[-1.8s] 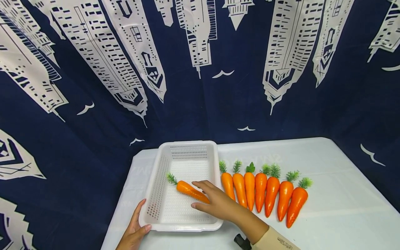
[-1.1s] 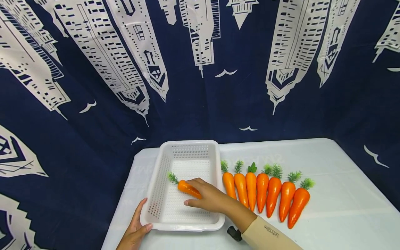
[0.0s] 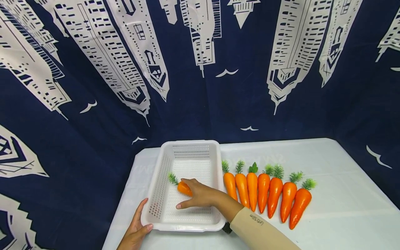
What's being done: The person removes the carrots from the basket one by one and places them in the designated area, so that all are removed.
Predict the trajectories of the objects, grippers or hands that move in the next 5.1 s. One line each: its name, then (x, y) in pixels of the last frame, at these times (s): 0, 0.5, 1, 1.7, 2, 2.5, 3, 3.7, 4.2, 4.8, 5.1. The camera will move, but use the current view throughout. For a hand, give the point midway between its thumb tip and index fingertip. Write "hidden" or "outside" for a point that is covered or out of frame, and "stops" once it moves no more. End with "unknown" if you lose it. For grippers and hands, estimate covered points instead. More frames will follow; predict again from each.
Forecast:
orange toy carrot with green leaves: (191, 192) (188, 204) (186, 215) (186, 217) (189, 218) (189, 217) (188, 216) (186, 213) (186, 205) (188, 191) (189, 188)
right hand: (184, 192) (183, 198) (182, 208) (183, 217) (184, 219) (185, 219) (186, 219) (184, 215) (183, 207) (184, 190) (185, 186)

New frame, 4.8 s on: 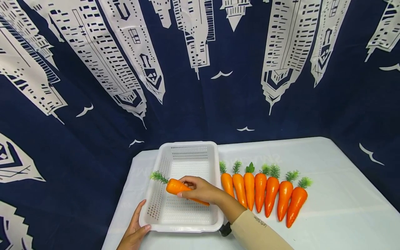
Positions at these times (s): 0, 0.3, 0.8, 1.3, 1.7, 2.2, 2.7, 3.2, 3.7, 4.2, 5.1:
orange toy carrot with green leaves: (185, 192) (186, 188) (191, 183) (203, 182) (216, 183) (226, 183) (237, 184) (253, 187) (267, 188) (278, 191) (303, 199)
right hand: (181, 191) (182, 186) (188, 180) (200, 178) (213, 174) (224, 173) (236, 175) (254, 176) (270, 178) (280, 180) (308, 190)

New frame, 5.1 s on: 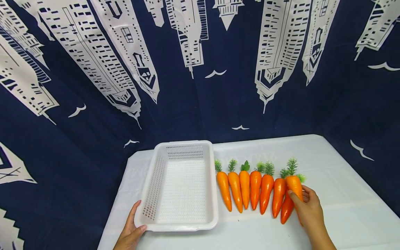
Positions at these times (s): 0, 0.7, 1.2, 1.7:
orange toy carrot with green leaves: (297, 195) (307, 203) (303, 204) (301, 202)
right hand: (301, 187) (315, 195) (314, 196) (311, 193)

